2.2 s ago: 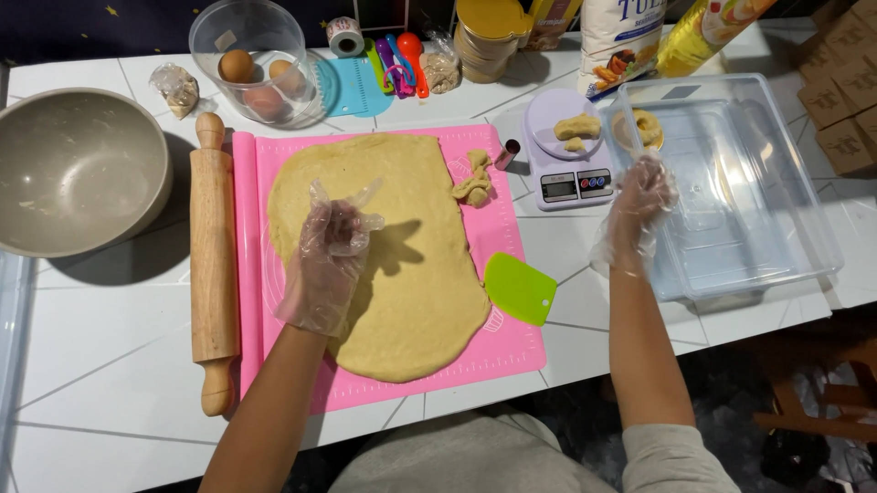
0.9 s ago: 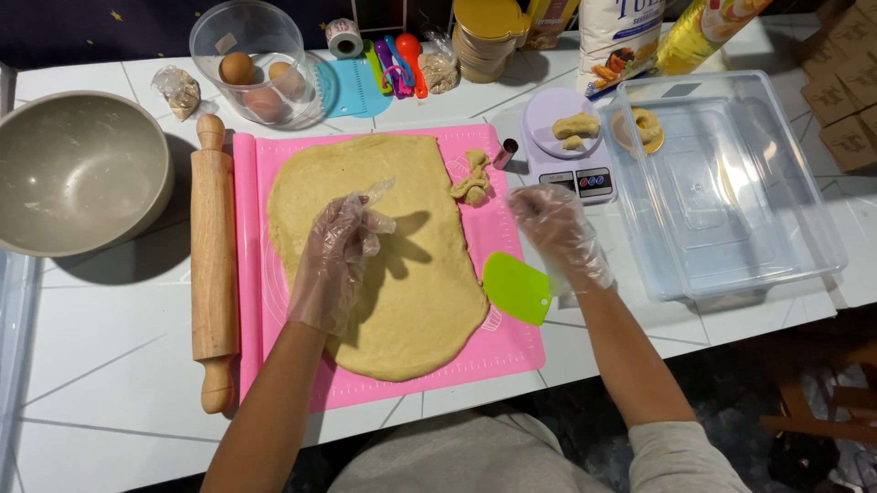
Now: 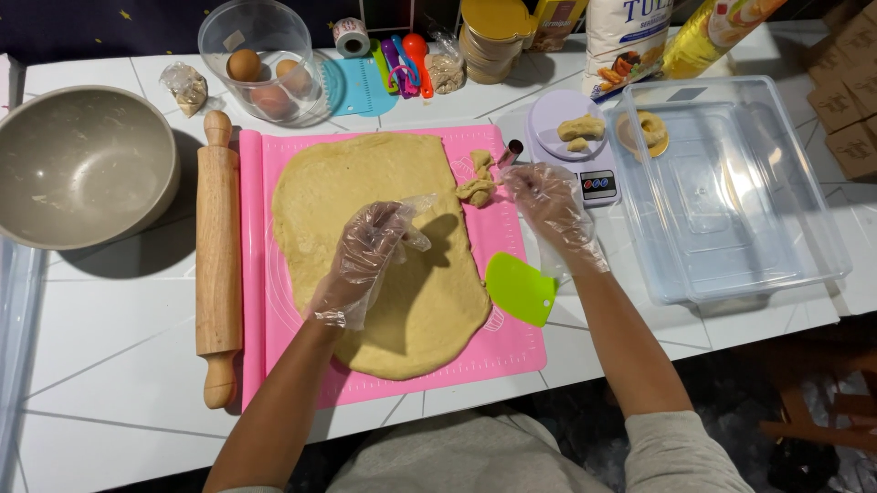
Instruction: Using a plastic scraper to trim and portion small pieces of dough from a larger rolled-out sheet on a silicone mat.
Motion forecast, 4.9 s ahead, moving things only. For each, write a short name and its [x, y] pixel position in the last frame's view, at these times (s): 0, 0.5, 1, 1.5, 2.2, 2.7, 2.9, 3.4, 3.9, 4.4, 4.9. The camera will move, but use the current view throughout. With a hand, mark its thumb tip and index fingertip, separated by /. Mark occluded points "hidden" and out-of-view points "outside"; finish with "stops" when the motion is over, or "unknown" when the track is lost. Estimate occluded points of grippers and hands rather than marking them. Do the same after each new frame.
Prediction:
green plastic dough scraper: [521, 289] [521, 289] [520, 294] [520, 300] [519, 296] [522, 294] [519, 288] [523, 265] [522, 246] [512, 236] [502, 231]
small dough scrap: [467, 190] [465, 191] [481, 180] [456, 242] stops
left hand: [415, 219]/[417, 209] [477, 215]/[462, 164] [495, 203]/[483, 163] [448, 282]/[437, 251] [515, 333]/[502, 306] [510, 308]/[489, 277] [510, 306]/[491, 271] [501, 272]/[482, 247] [517, 292]/[491, 258] [497, 274]/[494, 271] [458, 272]/[469, 252]
right hand: [501, 173]/[502, 179] [507, 295]/[524, 251] [520, 311]/[541, 279] [558, 321]/[561, 292] [585, 310]/[560, 295] [574, 298]/[560, 286] [548, 311]/[539, 298] [549, 282]/[559, 272] [572, 259]/[562, 235] [547, 237]/[552, 239] [524, 232]/[539, 235]

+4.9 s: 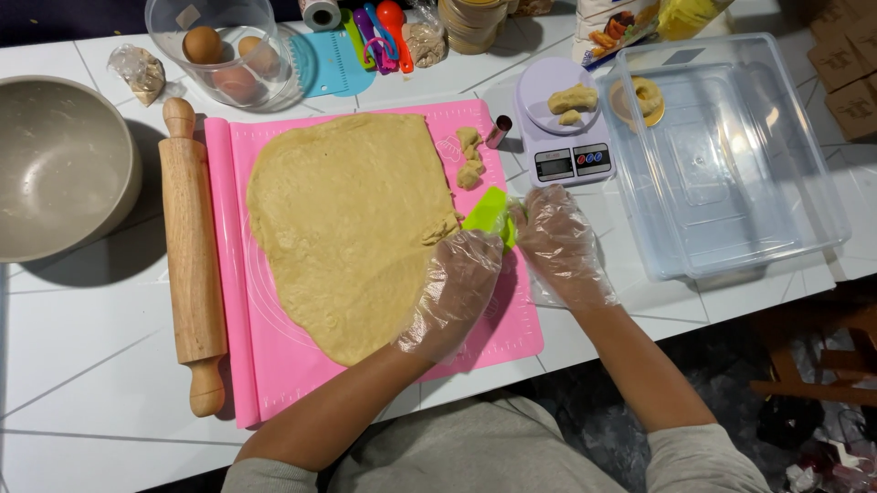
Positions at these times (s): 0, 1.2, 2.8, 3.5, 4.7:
green plastic dough scraper: [492, 219] [536, 216] [505, 233] [542, 236] [512, 274]
small dough scrap: [440, 230] [450, 224] [455, 209] [474, 167] [464, 169]
left hand: [448, 263]/[458, 243] [476, 274]/[462, 257] [451, 211]/[442, 214] [480, 152]/[469, 168] [286, 200]/[337, 196]
right hand: [515, 219]/[531, 221] [538, 215]/[543, 198] [526, 247]/[512, 218] [559, 226]/[547, 223] [485, 229]/[488, 221]

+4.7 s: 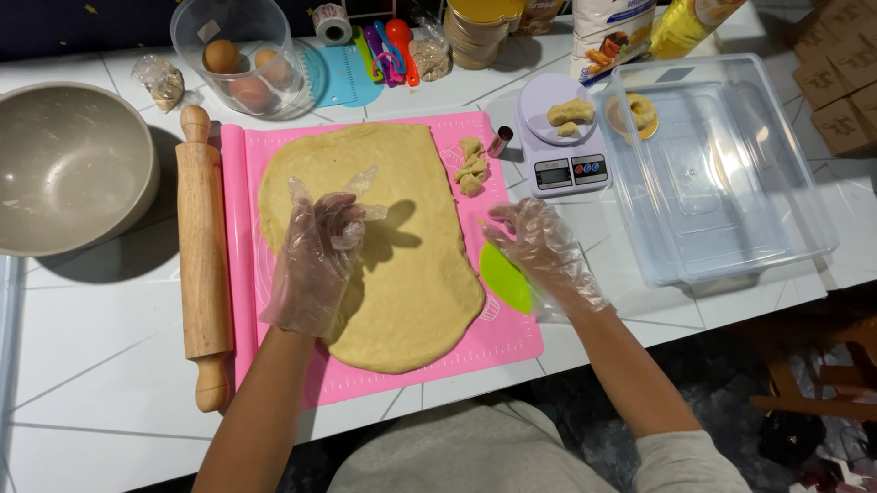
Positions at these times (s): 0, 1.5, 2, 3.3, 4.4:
right hand: [488, 229]/[491, 222] [601, 140]/[604, 146] [545, 152]/[544, 148] [620, 102]/[621, 105] [510, 176]/[512, 177]

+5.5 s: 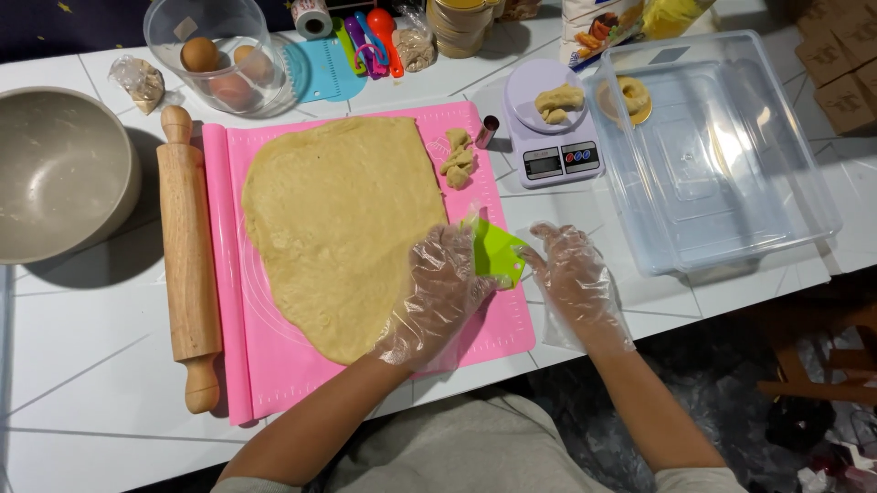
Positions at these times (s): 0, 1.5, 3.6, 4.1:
green plastic dough scraper: [495, 253] [497, 247] [459, 194] [496, 208]
small dough scrap: [455, 164] [455, 164] [445, 213] [427, 203]
left hand: [471, 245]/[428, 230] [506, 243]/[478, 181] [430, 224]/[425, 231] [421, 217]/[398, 221]
right hand: [520, 253]/[536, 230] [494, 234]/[506, 233] [507, 196]/[468, 162] [502, 209]/[505, 171]

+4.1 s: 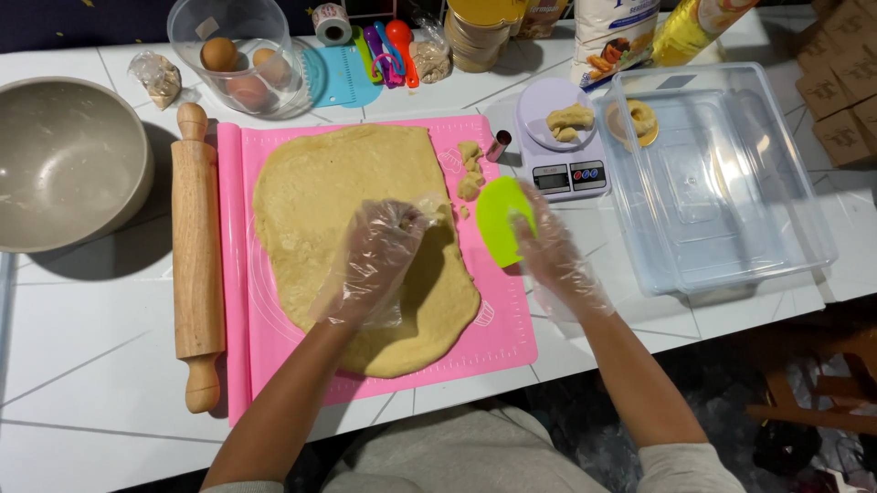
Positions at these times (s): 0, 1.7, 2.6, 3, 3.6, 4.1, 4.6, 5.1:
green plastic dough scraper: [504, 220] [484, 239] [267, 219] [256, 245] stops
small dough scrap: [436, 212] [458, 171] stops
left hand: [430, 225]/[406, 229] [469, 231]/[460, 209] [248, 222]/[236, 226] [227, 248]/[221, 256] [346, 226]/[330, 221] [339, 244]/[325, 242] [340, 239]/[330, 237] [334, 246]/[329, 237]
right hand: [512, 222]/[515, 184] [491, 233]/[492, 229] [465, 221]/[468, 209] [463, 223]/[468, 213] [560, 119]/[566, 115] [607, 101]/[603, 107] [551, 148]/[549, 139] [557, 123]/[564, 126]

